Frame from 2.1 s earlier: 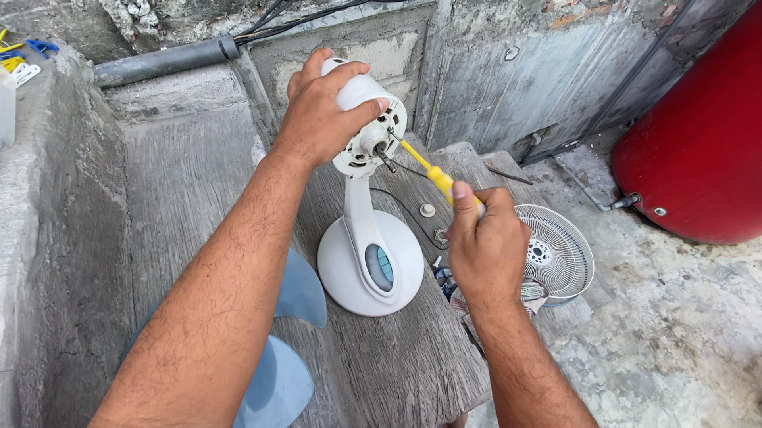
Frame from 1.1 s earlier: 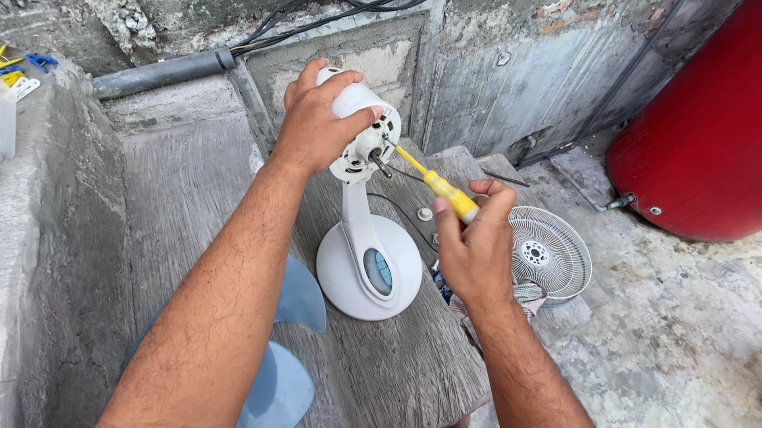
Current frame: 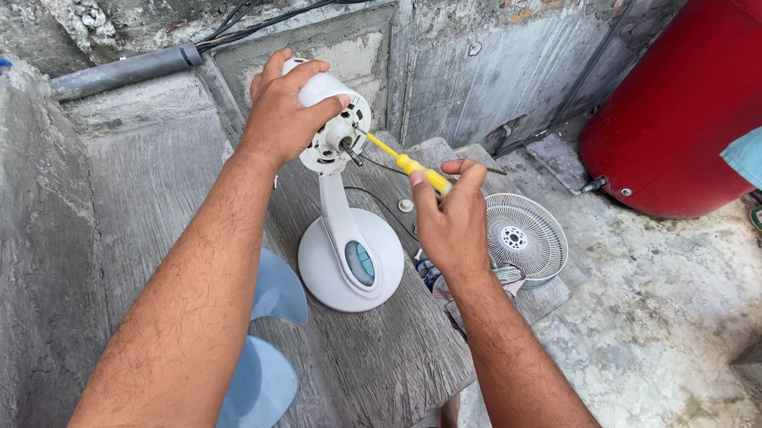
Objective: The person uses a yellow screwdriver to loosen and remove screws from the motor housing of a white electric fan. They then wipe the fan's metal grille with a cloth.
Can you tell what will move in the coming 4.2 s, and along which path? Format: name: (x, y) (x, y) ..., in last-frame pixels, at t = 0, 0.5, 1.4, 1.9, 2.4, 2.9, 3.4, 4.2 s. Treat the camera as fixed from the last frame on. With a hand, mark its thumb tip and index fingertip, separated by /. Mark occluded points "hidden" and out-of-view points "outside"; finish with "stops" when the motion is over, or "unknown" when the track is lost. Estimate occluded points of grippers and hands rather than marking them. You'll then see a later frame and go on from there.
right hand: (420, 175)/(442, 177) (416, 185)/(441, 175) (434, 173)/(437, 198) (415, 186)/(440, 181) (422, 178)/(439, 194) (409, 177)/(439, 166) (423, 177)/(436, 189) (425, 166)/(437, 168)

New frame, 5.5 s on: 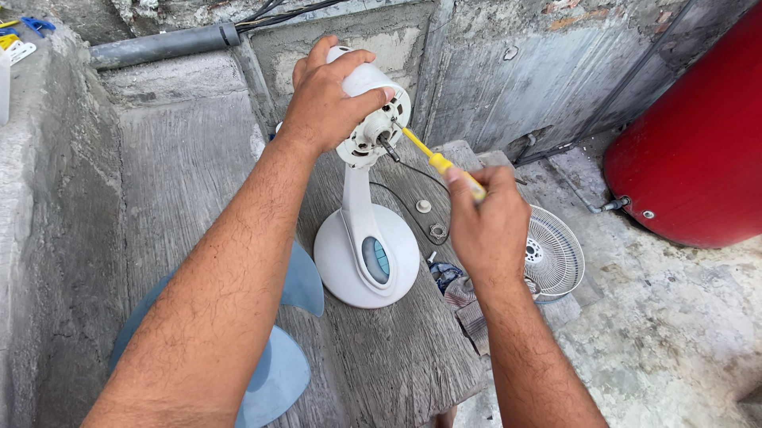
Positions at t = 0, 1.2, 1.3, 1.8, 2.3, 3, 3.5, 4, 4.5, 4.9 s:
yellow screwdriver: (438, 162) (433, 168) (433, 169) (433, 171) (427, 181) (705, 290) outside outside outside outside
white electric fan body: (357, 188) (358, 189) (359, 190) (355, 193) (358, 192) (433, 184) hidden hidden hidden hidden
left hand: (388, 101)/(367, 61) (388, 103)/(371, 61) (389, 104)/(371, 62) (385, 107)/(368, 65) (384, 110)/(372, 67) (654, 248)/(631, 209) outside/(735, 224) outside outside outside
right hand: (455, 173)/(471, 184) (428, 182)/(448, 179) (437, 174)/(439, 183) (438, 166)/(425, 180) (440, 175)/(416, 193) (715, 293)/(687, 299) outside outside outside outside

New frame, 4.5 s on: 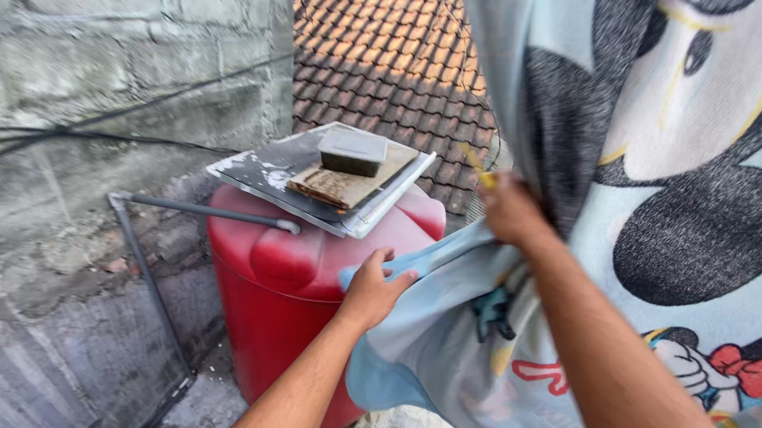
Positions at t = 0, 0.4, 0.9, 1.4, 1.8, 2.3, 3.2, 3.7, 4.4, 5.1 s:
yellow screwdriver: (485, 177) (651, 230) (560, 237) (712, 272) outside (712, 218) (643, 289) (598, 424) outside hidden
light blue Mickey Mouse towel: (619, 226) (654, 323) (672, 244) (589, 257) (543, 245) (476, 238) (489, 280) (508, 356) outside outside
left hand: (413, 274)/(389, 250) (479, 303)/(456, 278) (493, 294)/(467, 269) (411, 139)/(398, 138) (370, 145)/(343, 131) unknown
right hand: (482, 191)/(496, 180) (628, 236)/(645, 227) (556, 247)/(556, 245) (684, 263)/(691, 268) outside (697, 207)/(700, 207) (629, 293)/(697, 270) outside/(609, 423) outside unknown

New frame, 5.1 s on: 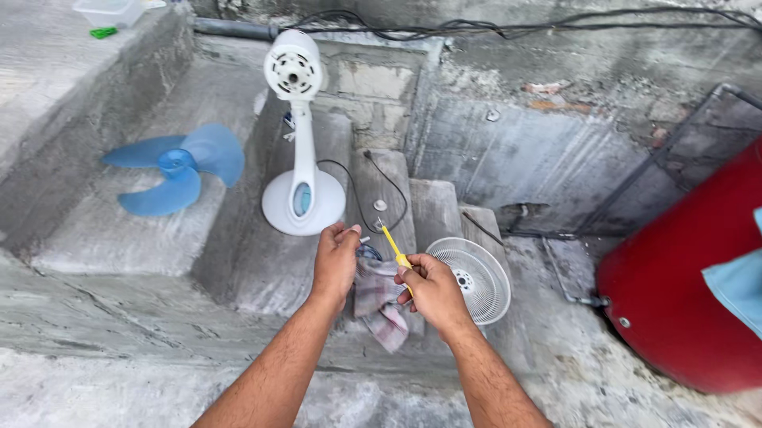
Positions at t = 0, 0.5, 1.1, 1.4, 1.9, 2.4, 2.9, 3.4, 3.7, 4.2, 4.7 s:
yellow screwdriver: (402, 259) (314, 132) (308, 105) (308, 102) (299, 217) (298, 231) stops
white electric fan body: (304, 137) (304, 137) (294, 126) (291, 125) (288, 120) (287, 121) (295, 113) (300, 117) (293, 116) (280, 109) (278, 111)
left hand: (357, 230)/(346, 225) (282, 111)/(277, 86) (301, 68)/(307, 49) (305, 72)/(310, 54) (282, 101)/(276, 87) (291, 110)/(286, 100) (289, 104)/(303, 84) (293, 109)/(300, 88) (290, 107)/(302, 86) (271, 84)/(302, 49) (295, 98)/(288, 38)
right hand: (404, 271)/(400, 267) (313, 138)/(319, 142) (305, 109)/(312, 112) (304, 105)/(315, 105) (299, 219)/(305, 216) (310, 173)/(320, 168) (293, 109)/(327, 64) (300, 109)/(317, 75) (299, 107)/(313, 83) (297, 112)/(312, 99) (295, 103)/(315, 87)

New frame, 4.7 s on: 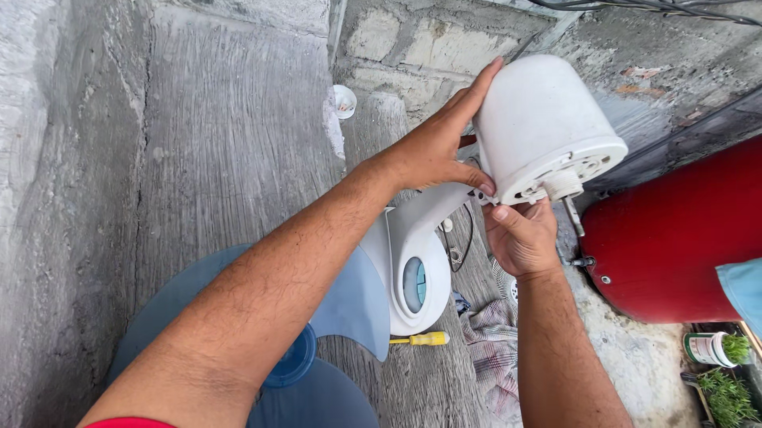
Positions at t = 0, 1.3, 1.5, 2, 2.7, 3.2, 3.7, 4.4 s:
white electric fan body: (438, 204) (478, 209) (484, 210) (479, 230) (473, 236) (449, 219) (438, 217) (476, 243)
left hand: (494, 197)/(499, 59) (488, 208)/(465, 146) (490, 207)/(481, 184) (484, 215)/(468, 214) (509, 224)/(474, 86) (512, 208)/(491, 75) (510, 204)/(489, 75) (522, 201)/(497, 102)
right hand: (496, 210)/(510, 162) (531, 207)/(533, 197) (522, 207)/(517, 201) (518, 215)/(516, 203) (540, 216)/(571, 102) (534, 180)/(579, 93) (518, 187)/(572, 87) (505, 295)/(500, 282)

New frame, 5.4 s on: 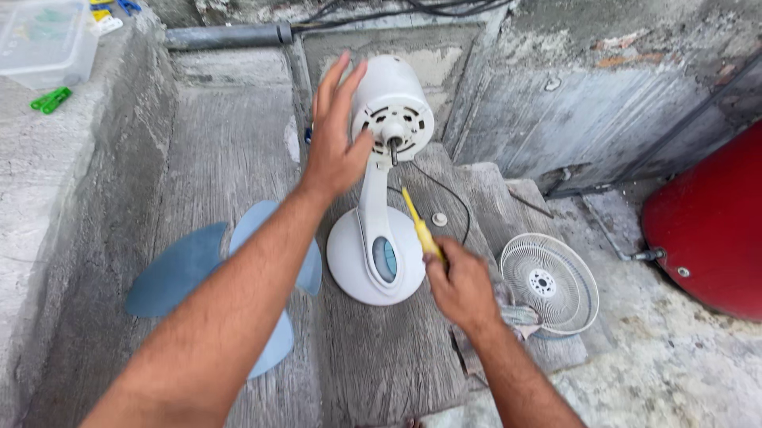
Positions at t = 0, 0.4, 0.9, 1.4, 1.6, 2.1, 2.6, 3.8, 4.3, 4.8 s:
yellow screwdriver: (423, 231) (412, 206) (410, 192) (416, 195) (422, 193) (415, 195) (418, 196) (426, 186) (412, 194) (594, 313)
white electric fan body: (375, 184) (371, 192) (368, 189) (369, 187) (368, 187) (369, 187) (372, 187) (378, 186) (376, 185) (447, 282)
left hand: (366, 129)/(360, 65) (411, 120)/(423, 96) (410, 114)/(420, 92) (410, 115)/(418, 94) (410, 116)/(418, 96) (412, 117)/(422, 95) (413, 116)/(425, 97) (410, 109)/(414, 93) (407, 105)/(412, 90) (578, 205)/(583, 148)
right hand: (431, 259)/(435, 247) (415, 231)/(424, 213) (418, 227)/(422, 199) (417, 204)/(440, 198) (424, 205)/(439, 200) (415, 195)/(420, 199) (424, 187)/(407, 195) (416, 197)/(433, 199) (412, 190)/(416, 201) (589, 318)/(579, 317)

